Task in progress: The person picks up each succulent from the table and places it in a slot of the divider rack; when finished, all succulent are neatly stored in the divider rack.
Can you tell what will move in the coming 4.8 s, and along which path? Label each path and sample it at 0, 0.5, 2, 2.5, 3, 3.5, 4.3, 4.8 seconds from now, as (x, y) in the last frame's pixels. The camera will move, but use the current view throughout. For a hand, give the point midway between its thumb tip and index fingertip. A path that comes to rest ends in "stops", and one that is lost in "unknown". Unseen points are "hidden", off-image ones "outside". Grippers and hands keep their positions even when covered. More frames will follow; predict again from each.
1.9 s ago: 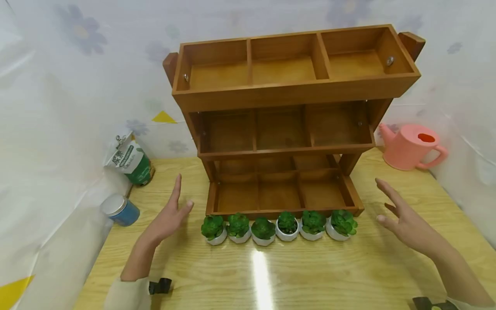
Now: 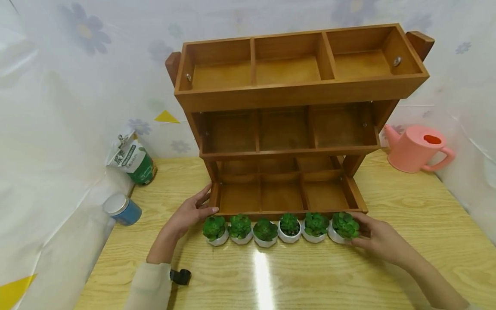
succulent in white pot: (344, 227) (351, 225) (337, 189) (328, 189) stops
right hand: (347, 228) (355, 225) (342, 188) (333, 187) (331, 188) (333, 187) (344, 208) (335, 220)

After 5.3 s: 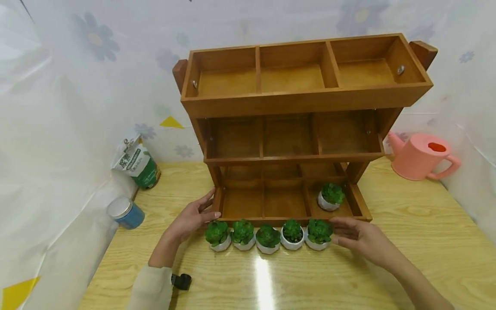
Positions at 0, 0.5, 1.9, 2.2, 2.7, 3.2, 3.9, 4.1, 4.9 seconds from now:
succulent in white pot: (319, 235) (319, 239) (323, 222) (319, 213) (309, 198) (296, 194) (285, 196) stops
right hand: (331, 230) (324, 237) (324, 221) (320, 213) (310, 197) (298, 193) (286, 195) (284, 195) (288, 193)

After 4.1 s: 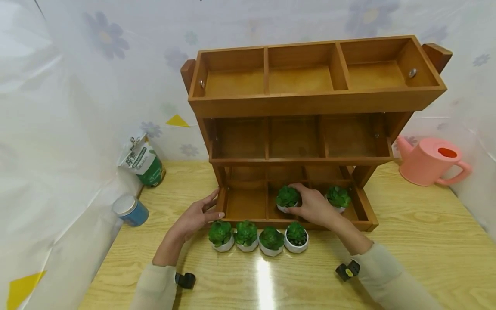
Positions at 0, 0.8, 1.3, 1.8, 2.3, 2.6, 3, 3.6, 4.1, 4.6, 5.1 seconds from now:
succulent in round white pot: (296, 237) (296, 237) (296, 237) (296, 237) (296, 237) (296, 237) (296, 240) (296, 240) (297, 242) (301, 235) (305, 225)
right hand: (288, 198) (292, 196) (307, 199) (315, 223) (309, 235) (305, 235) (304, 237) (299, 239) (300, 240) (307, 234) (311, 224)

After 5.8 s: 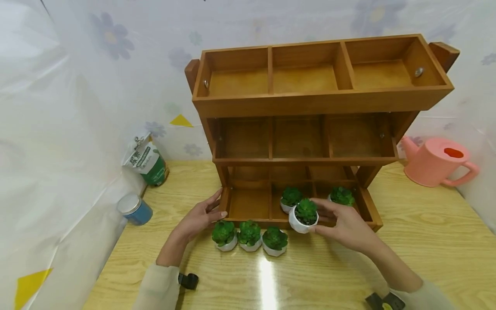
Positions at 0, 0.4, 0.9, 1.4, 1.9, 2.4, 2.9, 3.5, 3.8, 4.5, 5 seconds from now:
succulent in round white pot: (304, 215) (296, 210) (278, 203) (258, 199) (250, 196) (243, 199) stops
right hand: (310, 215) (302, 209) (285, 203) (262, 198) (253, 195) (245, 199) (248, 197) (267, 191) (276, 201) (289, 225) (288, 236)

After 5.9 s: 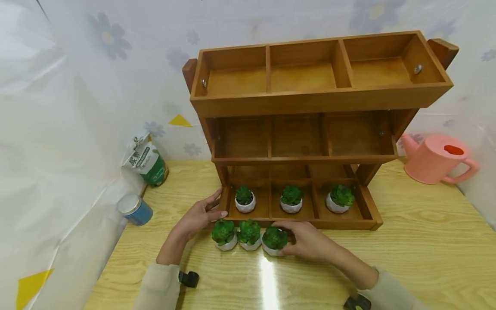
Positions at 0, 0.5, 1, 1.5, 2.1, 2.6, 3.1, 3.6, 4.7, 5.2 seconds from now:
dark succulent in white pot: (274, 241) (279, 238) (302, 207) (343, 149) (359, 128) (354, 132) (356, 137) (356, 141) stops
right hand: (274, 241) (279, 236) (306, 206) (349, 151) (363, 123) (357, 130) (359, 133) (364, 146) (272, 231) (261, 235)

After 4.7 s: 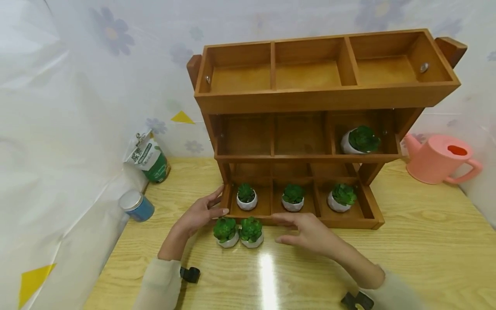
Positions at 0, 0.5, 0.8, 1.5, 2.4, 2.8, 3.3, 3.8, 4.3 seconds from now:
succulent in white pot: (251, 232) (251, 232) (250, 235) (250, 235) (264, 224) (278, 203) (297, 176) (312, 149) (309, 136)
right hand: (273, 229) (263, 233) (260, 234) (254, 236) (267, 224) (282, 204) (301, 178) (317, 151) (312, 138)

